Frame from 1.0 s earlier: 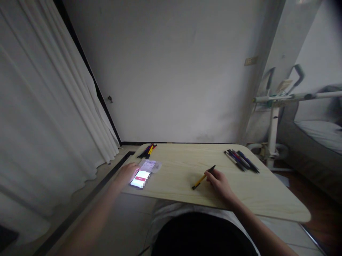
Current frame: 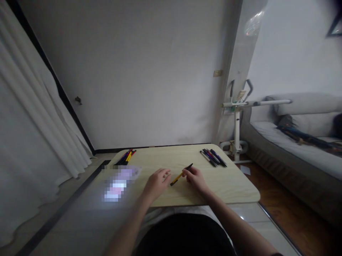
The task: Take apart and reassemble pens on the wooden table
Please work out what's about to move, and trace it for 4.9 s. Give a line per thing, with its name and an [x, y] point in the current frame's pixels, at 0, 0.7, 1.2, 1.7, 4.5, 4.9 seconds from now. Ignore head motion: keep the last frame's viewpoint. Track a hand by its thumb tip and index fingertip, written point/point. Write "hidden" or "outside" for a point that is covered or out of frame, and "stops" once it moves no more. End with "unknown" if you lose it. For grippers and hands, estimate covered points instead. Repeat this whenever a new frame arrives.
yellow and black pen: [182, 174] [176, 174] [174, 174] [175, 176] [177, 178] [176, 175]
left hand: [171, 176]/[172, 172] [166, 171]/[166, 173] [170, 172]/[173, 175] [172, 173]/[176, 182] [174, 211]/[178, 214] [174, 180]/[175, 189]
right hand: [185, 171]/[184, 174] [186, 170]/[186, 180] [186, 171]/[188, 183] [188, 171]/[190, 184] stops

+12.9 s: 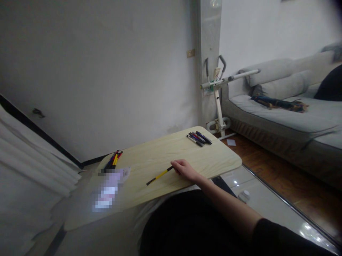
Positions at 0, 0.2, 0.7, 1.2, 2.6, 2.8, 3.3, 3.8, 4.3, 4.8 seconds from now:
yellow and black pen: [162, 174] [162, 173] [162, 171] [158, 171] [156, 178] [156, 178] [157, 178] [157, 177] [158, 176] [156, 174]
right hand: [172, 162]/[178, 171] [172, 162]/[178, 171] [173, 160]/[178, 171] [172, 161]/[175, 172] [168, 171]/[174, 182] [168, 172]/[174, 183] [168, 172]/[177, 181] [169, 172]/[177, 180] [170, 173]/[176, 179] [168, 174]/[171, 179]

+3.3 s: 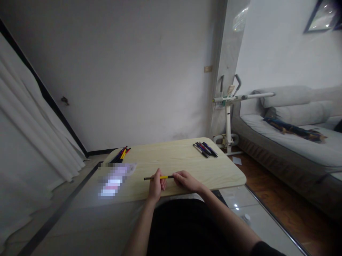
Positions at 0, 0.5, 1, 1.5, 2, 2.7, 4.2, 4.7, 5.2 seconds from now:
right hand: [174, 174]/[180, 185] [174, 174]/[180, 183] [174, 175]/[179, 183] [172, 177]/[174, 181] [173, 173]/[174, 182] [176, 170]/[180, 182] stops

